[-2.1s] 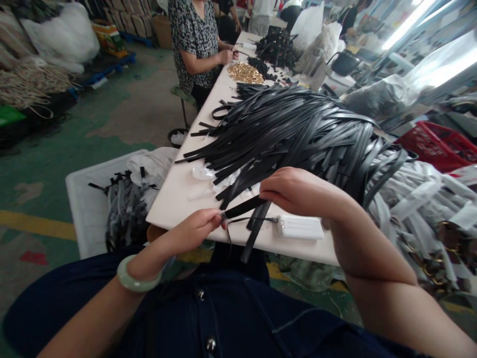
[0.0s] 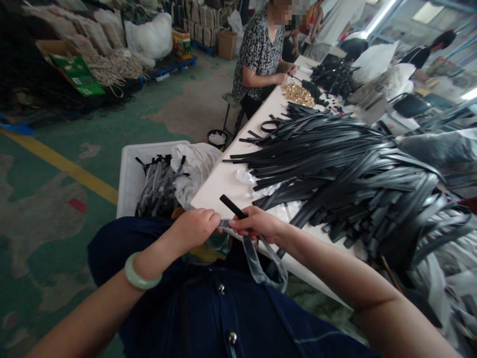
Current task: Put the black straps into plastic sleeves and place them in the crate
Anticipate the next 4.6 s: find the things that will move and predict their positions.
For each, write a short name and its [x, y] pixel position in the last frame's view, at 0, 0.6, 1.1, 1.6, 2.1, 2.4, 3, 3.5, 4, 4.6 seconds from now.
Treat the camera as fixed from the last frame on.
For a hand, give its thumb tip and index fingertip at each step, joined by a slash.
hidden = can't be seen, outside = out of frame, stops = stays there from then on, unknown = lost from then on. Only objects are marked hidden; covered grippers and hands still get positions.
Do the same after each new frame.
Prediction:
black strap: [261, 276] [239, 208] [192, 220] [155, 188] hidden hidden hidden hidden hidden hidden
clear plastic sleeve: [255, 268] [226, 211] [211, 219] [153, 192] hidden hidden hidden hidden hidden hidden
clear plastic sleeve: hidden hidden hidden hidden hidden [241, 180] [187, 194] [225, 202] [231, 224] [241, 223]
left hand: [217, 225]/[214, 227] [212, 221]/[209, 226] [127, 231]/[129, 238] unknown
right hand: [228, 224]/[237, 233] [232, 225]/[231, 209] [228, 204]/[229, 210] [161, 157]/[164, 160] [232, 176]/[231, 165] [265, 189]/[262, 179] [248, 189]/[249, 174] [236, 216]/[212, 226] [264, 198]/[245, 204] [248, 214]/[244, 209]

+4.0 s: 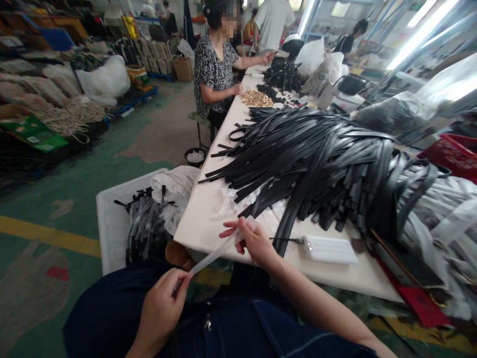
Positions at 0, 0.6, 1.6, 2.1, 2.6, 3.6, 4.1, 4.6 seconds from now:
clear plastic sleeve: [215, 255] [222, 252] [195, 249] [201, 247] [221, 250] [223, 249] [223, 248] [238, 234]
black strap: hidden hidden [298, 194] [286, 197] [281, 205] [268, 203] [250, 231] [244, 224]
left hand: [191, 280]/[191, 282] [219, 243]/[214, 253] [204, 241]/[195, 253] [208, 243]/[203, 250] [222, 247]/[228, 256] [238, 234]/[233, 248] [238, 234]/[233, 248] [234, 234]/[227, 250]
right hand: [239, 217]/[225, 227] [228, 239]/[225, 232] [247, 228]/[243, 230] [243, 236]/[247, 238] [240, 244]/[245, 247] [252, 233]/[258, 231] [255, 229]/[262, 228] [267, 209]/[250, 217]

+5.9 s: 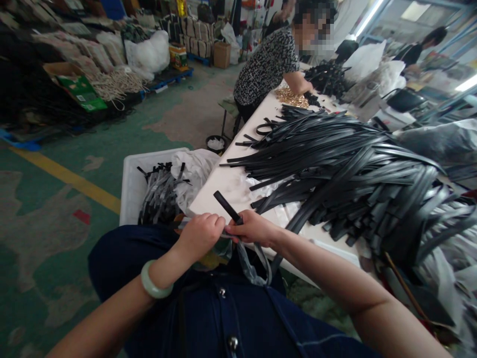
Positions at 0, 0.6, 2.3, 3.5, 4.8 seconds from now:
clear plastic sleeve: [252, 272] [223, 224] hidden hidden hidden
black strap: [257, 279] [225, 224] hidden hidden hidden
clear plastic sleeve: hidden hidden [237, 183] [186, 208] [217, 218]
left hand: [219, 227]/[219, 230] [208, 228]/[207, 226] [232, 191]/[232, 184] unknown
right hand: [225, 232]/[236, 239] [222, 236]/[221, 217] [248, 188]/[245, 173] [217, 255]/[209, 234] [249, 214]/[249, 216]

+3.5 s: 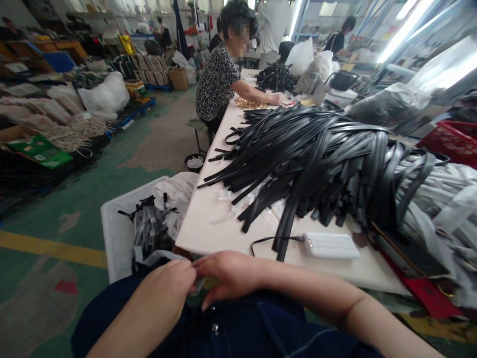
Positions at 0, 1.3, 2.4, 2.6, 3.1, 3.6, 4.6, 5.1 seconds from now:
clear plastic sleeve: [160, 257] [200, 253] [217, 256] [181, 264] [166, 246] [225, 248] [237, 245] [208, 254]
black strap: hidden [273, 189] [269, 201] [273, 205] [247, 236] [242, 242] [245, 235] [217, 247]
right hand: [204, 299]/[193, 276] [226, 242]/[228, 242] [241, 243]/[247, 241] [243, 245]/[248, 245] [250, 238]/[255, 240] [252, 239]/[259, 239] [259, 202]/[248, 223] [231, 243]/[223, 232]

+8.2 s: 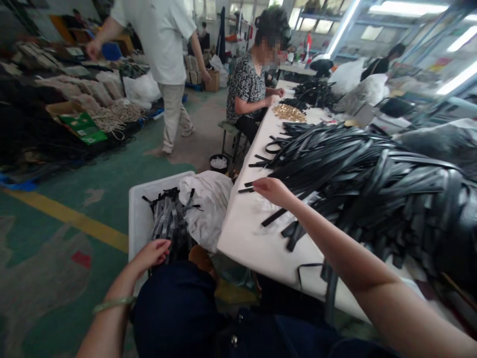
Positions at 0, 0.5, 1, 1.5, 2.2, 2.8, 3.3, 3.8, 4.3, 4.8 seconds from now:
clear plastic sleeve: hidden [277, 222] [257, 258] outside [269, 274] [239, 244] [248, 252] [237, 248] [246, 244] [268, 254]
black strap: hidden hidden hidden hidden [305, 192] [305, 192] [305, 192] [302, 193] [321, 210] [319, 219]
left hand: [176, 241]/[176, 243] [273, 233]/[270, 233] unknown
right hand: [254, 189]/[251, 186] [290, 220]/[283, 206] [288, 219]/[280, 206] [287, 279]/[269, 246] [282, 287]/[280, 301] [246, 248]/[247, 266] [252, 256]/[258, 263] [268, 218]/[265, 215] [297, 270]/[287, 267] [271, 255]/[271, 253]

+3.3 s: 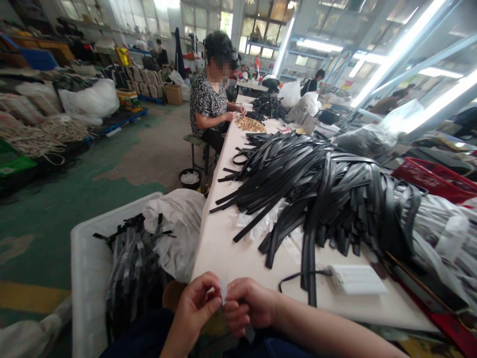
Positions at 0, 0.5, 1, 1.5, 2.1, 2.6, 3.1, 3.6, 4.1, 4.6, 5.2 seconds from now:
clear plastic sleeve: [225, 295] [213, 291] [222, 286] [246, 294] [233, 314] [233, 319] [242, 324] [245, 314] [238, 311] [231, 308] [255, 319]
black strap: [274, 203] [274, 203] [292, 221] [292, 230] [334, 241] [328, 236] [312, 236] [287, 243] [279, 266] [248, 284] [256, 306]
left hand: [221, 297]/[217, 292] [212, 283]/[213, 284] [225, 280]/[223, 291] [252, 301]/[254, 306] [244, 309]/[240, 323] [245, 312]/[245, 319] [248, 311]/[250, 327] [250, 305]/[250, 327] [263, 304]/[262, 325] [238, 312]/[237, 296] [266, 326]/[264, 327]
right hand: [229, 301]/[237, 305] [244, 241]/[241, 238] [277, 311]/[267, 307] [249, 296]/[249, 289] [273, 296]/[280, 295] [273, 308]/[280, 303] [276, 309]/[279, 295] [278, 295]/[284, 290] [276, 312]/[283, 305] [267, 288]/[275, 285] [287, 321]/[291, 310]

